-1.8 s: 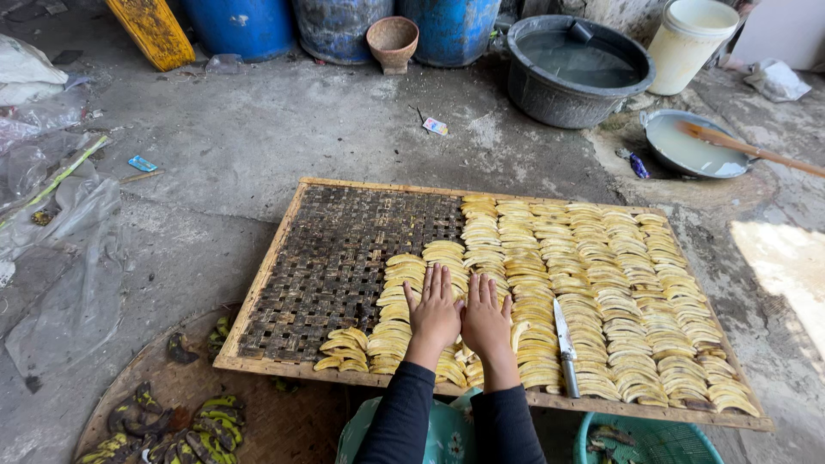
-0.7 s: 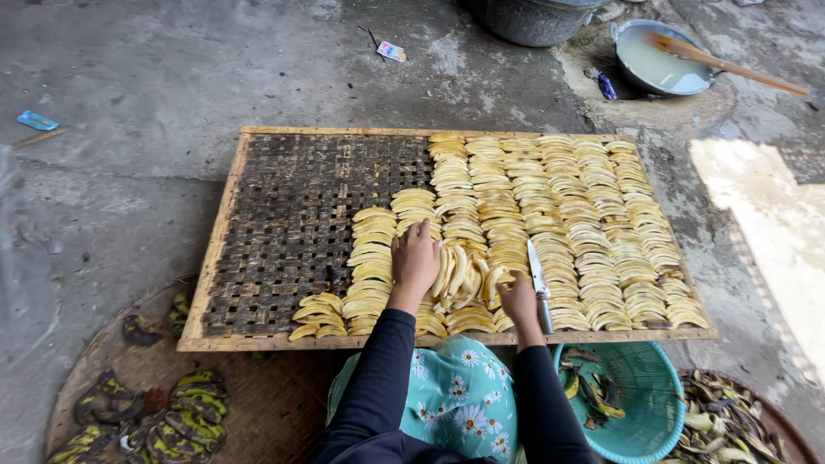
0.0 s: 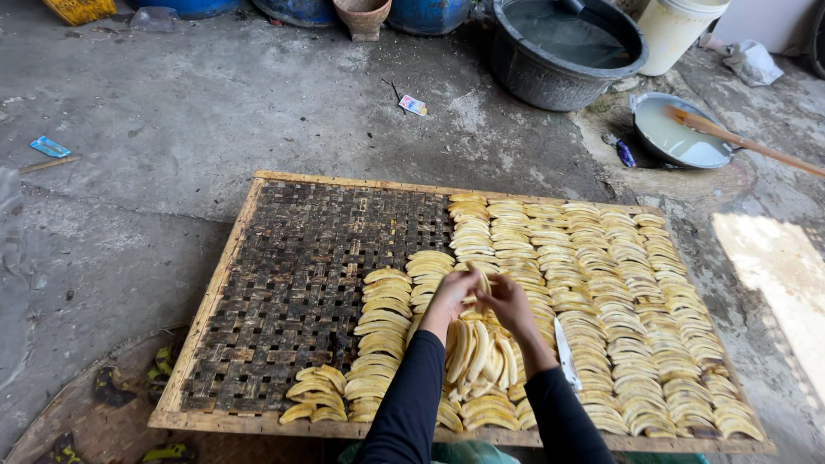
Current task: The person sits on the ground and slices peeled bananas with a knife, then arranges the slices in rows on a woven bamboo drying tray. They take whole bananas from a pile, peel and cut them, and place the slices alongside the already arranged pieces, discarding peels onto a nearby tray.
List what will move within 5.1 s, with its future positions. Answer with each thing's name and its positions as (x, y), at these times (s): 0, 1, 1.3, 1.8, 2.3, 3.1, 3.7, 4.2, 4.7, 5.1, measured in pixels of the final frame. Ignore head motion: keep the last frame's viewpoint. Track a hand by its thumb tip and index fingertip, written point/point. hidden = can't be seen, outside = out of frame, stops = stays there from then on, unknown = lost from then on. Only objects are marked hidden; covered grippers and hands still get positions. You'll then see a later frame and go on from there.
peeled banana slice: (481, 277) (433, 251) hidden hidden hidden hidden hidden hidden hidden hidden
peeled banana slice: (467, 296) (405, 253) (415, 250) (433, 243) (435, 241) hidden hidden hidden hidden hidden
peeled banana slice: hidden hidden hidden hidden (437, 376) (412, 239) (426, 237) (430, 239) (429, 237) hidden
peeled banana slice: hidden hidden hidden hidden hidden (417, 265) (392, 235) (400, 235) (413, 225) (430, 228)
left hand: (483, 260)/(488, 269) (399, 252)/(394, 242) (408, 252)/(399, 244) (391, 244)/(384, 236) (389, 242)/(382, 235) (404, 237)/(413, 240) (389, 239)/(380, 230) (395, 243)/(389, 236) (391, 235)/(377, 228) (380, 230)/(368, 221)
right hand: (473, 288)/(476, 271) (423, 240)/(417, 234) (409, 239)/(400, 233) (442, 238)/(432, 225) (445, 384)/(429, 360) (417, 240)/(417, 245) (420, 231)/(420, 225) (426, 223)/(421, 217) (412, 213)/(408, 210) (442, 219)/(435, 215)

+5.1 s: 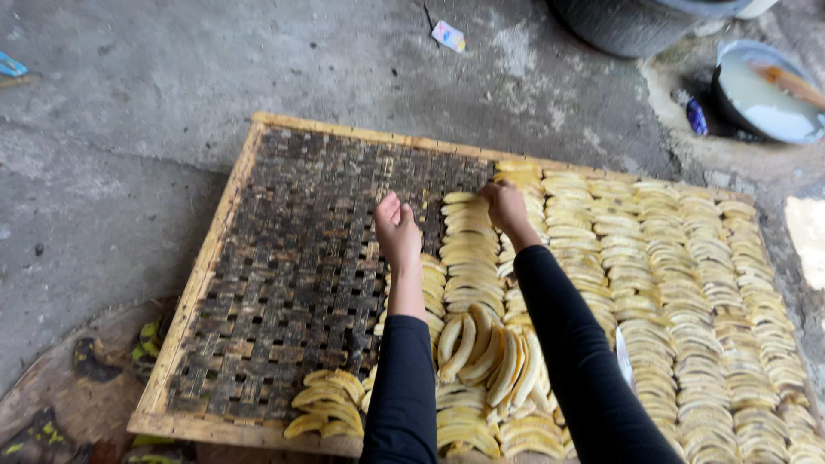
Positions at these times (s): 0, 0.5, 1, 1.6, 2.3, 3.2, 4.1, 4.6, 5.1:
peeled banana slice: hidden hidden (470, 287) (461, 183) hidden hidden hidden hidden hidden
peeled banana slice: hidden hidden hidden (412, 226) (444, 203) (464, 180) (469, 179) hidden hidden
peeled banana slice: hidden hidden hidden hidden hidden hidden (462, 237) (446, 172) (462, 174)
left hand: (404, 196)/(390, 183) (395, 202)/(384, 190) (429, 202)/(430, 218) (417, 206)/(414, 201) (431, 213)/(417, 199) (408, 196)/(391, 185) (427, 198)/(421, 188) (394, 185)/(393, 190) (377, 186)/(385, 187)
right hand: (477, 186)/(470, 181) (466, 381)/(449, 349) (462, 270)/(460, 278) (453, 174)/(448, 167) (444, 175)/(432, 171) (468, 188)/(463, 174) (463, 240)/(464, 223) (453, 152)/(451, 149) (468, 165)/(465, 158)

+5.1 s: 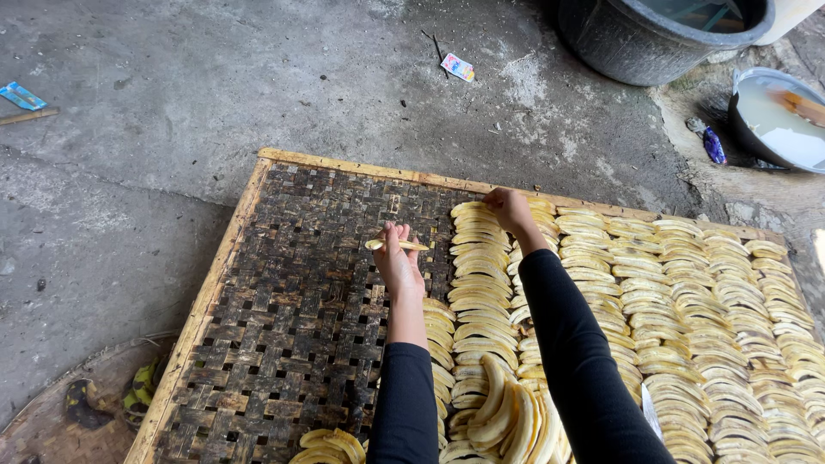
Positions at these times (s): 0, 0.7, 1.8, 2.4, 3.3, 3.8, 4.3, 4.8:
peeled banana slice: (396, 245) (433, 200) (477, 197) (477, 197) hidden hidden hidden hidden
peeled banana slice: hidden hidden hidden (559, 403) (474, 183) (477, 191) stops
peeled banana slice: hidden hidden hidden hidden (394, 240) (398, 242) (408, 255) (426, 285)
left hand: (384, 220)/(392, 220) (402, 222)/(368, 228) (448, 229)/(424, 217) (526, 256)/(509, 234) (395, 217)/(393, 227) (385, 221)/(386, 219) (408, 246)/(407, 247) (409, 278)/(415, 278)
right hand: (478, 197)/(475, 190) (437, 191)/(430, 188) (575, 391)/(581, 363) (551, 412)/(564, 401) (475, 165)/(476, 157) (487, 186)/(482, 176) (419, 274)/(416, 250) (437, 281)/(432, 271)

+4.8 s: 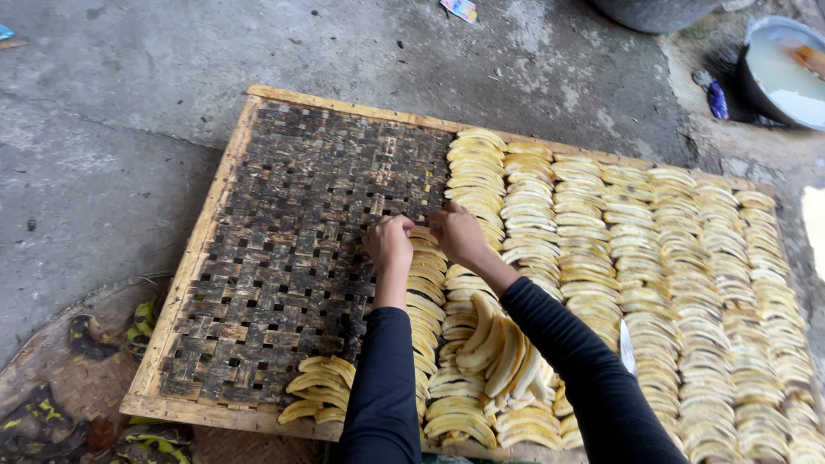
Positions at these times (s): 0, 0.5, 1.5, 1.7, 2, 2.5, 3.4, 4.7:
peeled banana slice: hidden hidden (525, 280) (486, 227) (408, 195) (411, 208) hidden hidden
peeled banana slice: hidden hidden (519, 294) (434, 227) (349, 231) (354, 219) (414, 202) (421, 205)
left hand: (403, 228)/(409, 228) (503, 278)/(496, 265) (530, 295)/(527, 272) (450, 221)/(439, 212) (361, 201)/(354, 207) (363, 186)/(362, 198) (395, 189)/(382, 179) (517, 342)/(520, 324)
right hand: (431, 230)/(427, 220) (543, 332)/(549, 311) (537, 292)/(542, 280) (500, 217)/(500, 207) (417, 176)/(412, 170) (425, 208)/(412, 194) (419, 184)/(412, 174) (519, 369)/(532, 365)

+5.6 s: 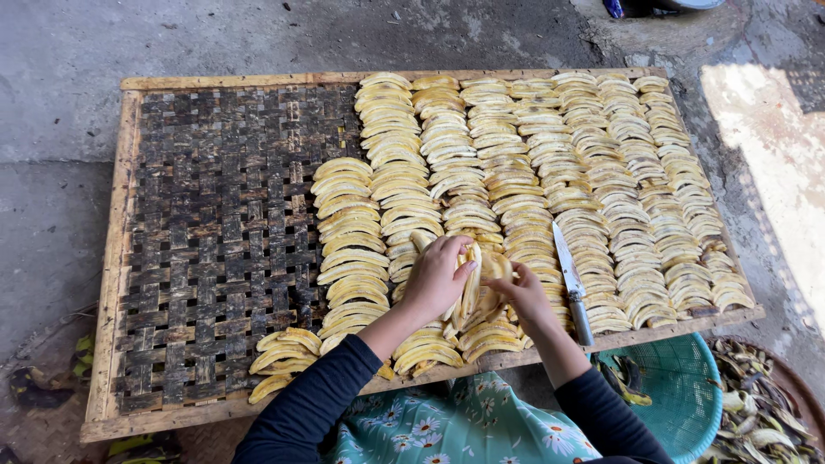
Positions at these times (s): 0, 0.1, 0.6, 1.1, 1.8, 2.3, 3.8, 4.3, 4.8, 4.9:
peeled banana slice: (498, 271) (499, 258) (355, 146) (354, 153) hidden hidden hidden hidden hidden hidden
peeled banana slice: (472, 273) (473, 271) (314, 185) (305, 181) (331, 129) (344, 148) hidden hidden hidden hidden
peeled banana slice: hidden hidden hidden hidden (304, 155) (301, 198) (332, 130) stops
peeled banana slice: hidden hidden hidden hidden hidden hidden hidden (479, 265) (390, 159) (366, 146)
peeled banana slice: hidden hidden hidden hidden hidden hidden hidden hidden (375, 170) (349, 161)
left hand: (473, 267)/(467, 245) (481, 258)/(470, 242) (318, 164)/(325, 167) (306, 173)/(300, 175) (335, 144)/(321, 147) (337, 160)/(320, 157) (445, 237)/(435, 216) (475, 242)/(469, 227) (392, 171)/(386, 163) (367, 163)/(358, 162)
right hand: (490, 279)/(501, 262) (496, 263)/(501, 247) (367, 139)/(369, 132) (371, 155)/(367, 151) (329, 127)/(318, 115) (340, 141)/(332, 135) (509, 211)/(511, 209) (479, 275)/(491, 274) (395, 167)/(393, 149) (360, 156)/(355, 136)

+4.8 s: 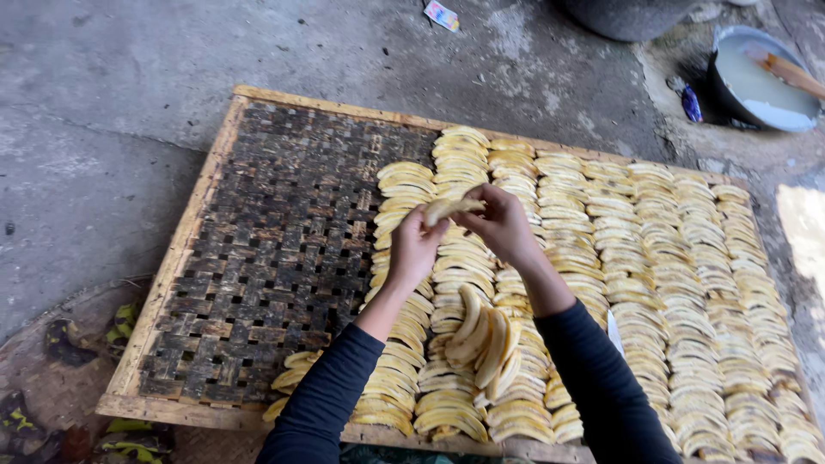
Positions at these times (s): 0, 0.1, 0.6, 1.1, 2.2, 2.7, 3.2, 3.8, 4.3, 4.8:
peeled banana slice: (451, 206) (431, 189) (398, 157) (396, 168) hidden hidden hidden hidden hidden hidden
peeled banana slice: (434, 214) (412, 200) (341, 199) (362, 193) (408, 150) (408, 150) (408, 150) (408, 150) hidden hidden
peeled banana slice: hidden hidden hidden hidden hidden (511, 364) (518, 368) (568, 264) (413, 138) (406, 145)
peeled banana slice: hidden hidden hidden hidden hidden (496, 352) (498, 343) (535, 377) (396, 210) (378, 202)
left hand: (450, 218)/(445, 209) (427, 205)/(418, 202) (331, 177)/(334, 181) (336, 175)/(356, 163) (415, 207)/(395, 185) (500, 335)/(494, 306) (491, 386)/(512, 371) (541, 373)/(547, 367) (400, 228)/(396, 208) (371, 222)/(368, 204)
right hand: (455, 215)/(457, 198) (425, 197)/(424, 178) (399, 133)/(400, 130) (384, 163)/(375, 153) (494, 185)/(498, 172) (519, 372)/(529, 358) (513, 381)/(518, 375) (568, 249)/(558, 243) (404, 127)/(402, 119) (396, 135)/(393, 128)

